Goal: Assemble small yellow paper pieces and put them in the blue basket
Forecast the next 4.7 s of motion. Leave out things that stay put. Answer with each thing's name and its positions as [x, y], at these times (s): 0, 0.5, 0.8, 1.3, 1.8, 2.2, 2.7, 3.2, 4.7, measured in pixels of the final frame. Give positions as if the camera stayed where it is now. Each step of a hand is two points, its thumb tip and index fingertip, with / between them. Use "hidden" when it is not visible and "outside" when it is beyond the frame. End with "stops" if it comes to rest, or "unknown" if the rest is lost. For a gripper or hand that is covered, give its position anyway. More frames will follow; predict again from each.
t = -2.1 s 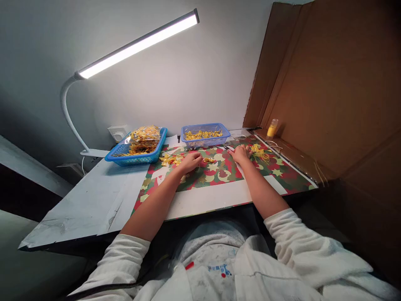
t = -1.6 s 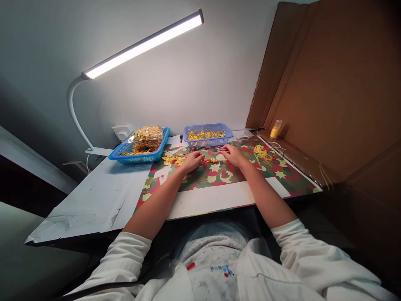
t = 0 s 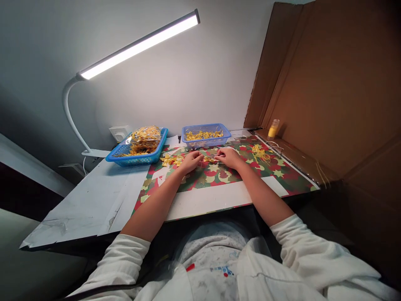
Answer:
red and black thread snips: [220, 155] [224, 154] [230, 156] stops
left hand: [204, 156]/[201, 160] [192, 156]/[190, 155] [195, 158]/[193, 150] [208, 159]/[205, 161] [211, 163]/[208, 162] [207, 154]/[201, 154] [206, 153]/[200, 154] [210, 155]/[203, 156] [204, 161]/[203, 163]
right hand: [215, 157]/[219, 158] [220, 156]/[222, 154] [208, 157]/[208, 161] [208, 157]/[203, 159] [205, 159]/[202, 160] [206, 160]/[210, 159] [208, 155]/[210, 158] [210, 156]/[210, 160] [208, 159]/[208, 165]

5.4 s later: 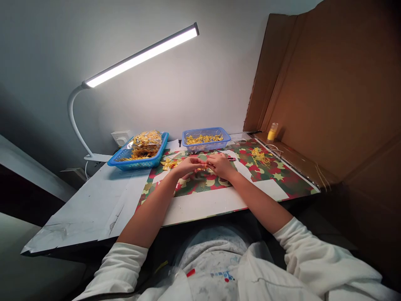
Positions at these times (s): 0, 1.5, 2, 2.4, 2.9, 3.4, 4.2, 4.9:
yellow paper flower with string: [206, 166] [208, 157] [210, 158] [210, 159] [207, 157] [206, 156] [206, 159] [205, 161]
left hand: [206, 167]/[205, 167] [208, 160]/[208, 155] [205, 161]/[211, 155] [206, 161]/[213, 156] [207, 160]/[203, 162] [202, 162]/[201, 165] stops

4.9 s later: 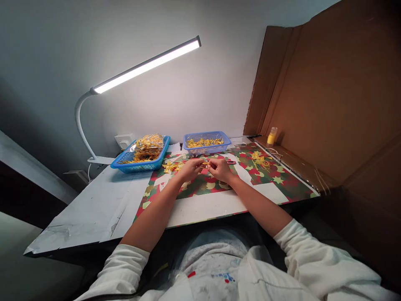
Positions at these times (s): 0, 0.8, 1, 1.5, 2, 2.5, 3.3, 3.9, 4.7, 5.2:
red and black thread snips: [230, 162] [230, 162] [230, 162] [230, 162] [230, 162] [230, 162] [230, 162] [230, 162] [227, 163] [231, 172]
yellow paper flower with string: [206, 164] [207, 161] [207, 160] [206, 161] [207, 161] [203, 165] [206, 191] [205, 204] [207, 199] [205, 193]
left hand: [204, 166]/[201, 170] [204, 163]/[206, 165] [203, 163]/[204, 165] [205, 164]/[201, 168] [206, 164]/[202, 170] [203, 159]/[203, 171] [205, 190]/[202, 188] [204, 196]/[199, 201] [206, 199]/[209, 193] [208, 199]/[208, 184]
right hand: [208, 167]/[212, 170] [210, 159]/[212, 167] [209, 159]/[210, 166] [209, 163]/[211, 167] [209, 163]/[213, 167] [207, 164]/[211, 169] [210, 187]/[215, 194] [206, 197]/[214, 208] [225, 164]/[229, 164] [231, 171]/[226, 176]

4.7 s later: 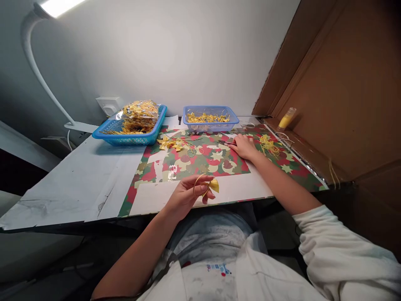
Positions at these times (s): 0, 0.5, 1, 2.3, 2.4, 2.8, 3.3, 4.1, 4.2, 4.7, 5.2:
red and black thread snips: [231, 145] [238, 156] [226, 179] [224, 137] [224, 137] [221, 141] [224, 140] [224, 140] [223, 140] [216, 148] [218, 143]
yellow paper flower with string: [211, 186] [208, 178] [210, 179] [214, 143] [213, 142] [211, 150] [211, 150] [211, 146] [209, 148] [209, 156] [207, 150]
left hand: [210, 187]/[213, 179] [212, 186]/[212, 168] [214, 188]/[214, 168] [216, 150]/[208, 147] [215, 148]/[208, 147] [215, 154]/[208, 151] [212, 147]/[205, 158] [211, 147]/[206, 155] [209, 150]/[205, 154] [211, 151]/[207, 157] [207, 143]/[203, 149]
right hand: [229, 145]/[233, 146] [240, 155]/[231, 160] [226, 182]/[229, 180] [214, 136]/[222, 146] [216, 134]/[220, 144] [212, 143]/[216, 150] [213, 141]/[220, 149] [214, 143]/[218, 149] [213, 144]/[216, 149] [208, 153]/[211, 155] [210, 145]/[213, 150]

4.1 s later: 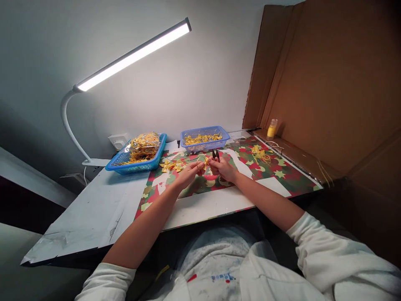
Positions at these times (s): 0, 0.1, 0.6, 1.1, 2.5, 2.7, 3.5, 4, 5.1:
red and black thread snips: [216, 156] [215, 156] [211, 165] [212, 160] [218, 157] stops
yellow paper flower with string: [206, 163] [205, 165] [205, 172] [203, 167] [205, 162] [208, 161] [206, 164] [204, 164] [201, 139]
left hand: [206, 164]/[203, 171] [205, 166]/[202, 171] [207, 167]/[205, 173] [202, 161]/[200, 167] [202, 162]/[198, 164] [204, 165]/[203, 162] [204, 164]/[201, 166] [203, 166]/[204, 166] [204, 140]/[204, 140]
right hand: [207, 160]/[213, 165] [207, 161]/[211, 165] [203, 170]/[207, 171] [204, 163]/[209, 166] [205, 162]/[208, 163] [207, 158]/[212, 162] [206, 161]/[209, 164] [205, 160]/[207, 164] [216, 159]/[217, 158]

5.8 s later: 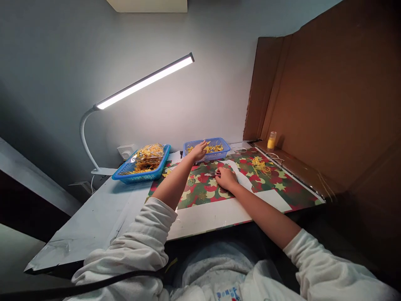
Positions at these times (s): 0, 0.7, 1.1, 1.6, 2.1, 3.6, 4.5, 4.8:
thin yellow string: hidden hidden [190, 179] [194, 171] [198, 173] [228, 149] [206, 160] [204, 162]
left hand: [206, 151]/[208, 143] [179, 184]/[179, 180] [179, 184]/[183, 178] [189, 174]/[193, 170] [200, 183]/[201, 180] [199, 189]/[201, 182] [213, 161]/[216, 165] [203, 163]/[206, 168]
right hand: [217, 176]/[216, 174] [221, 174]/[220, 173] [203, 177]/[204, 176] [198, 171]/[200, 175] [198, 165]/[199, 169] [227, 143]/[230, 149] [207, 159]/[208, 161] [206, 159]/[206, 160]

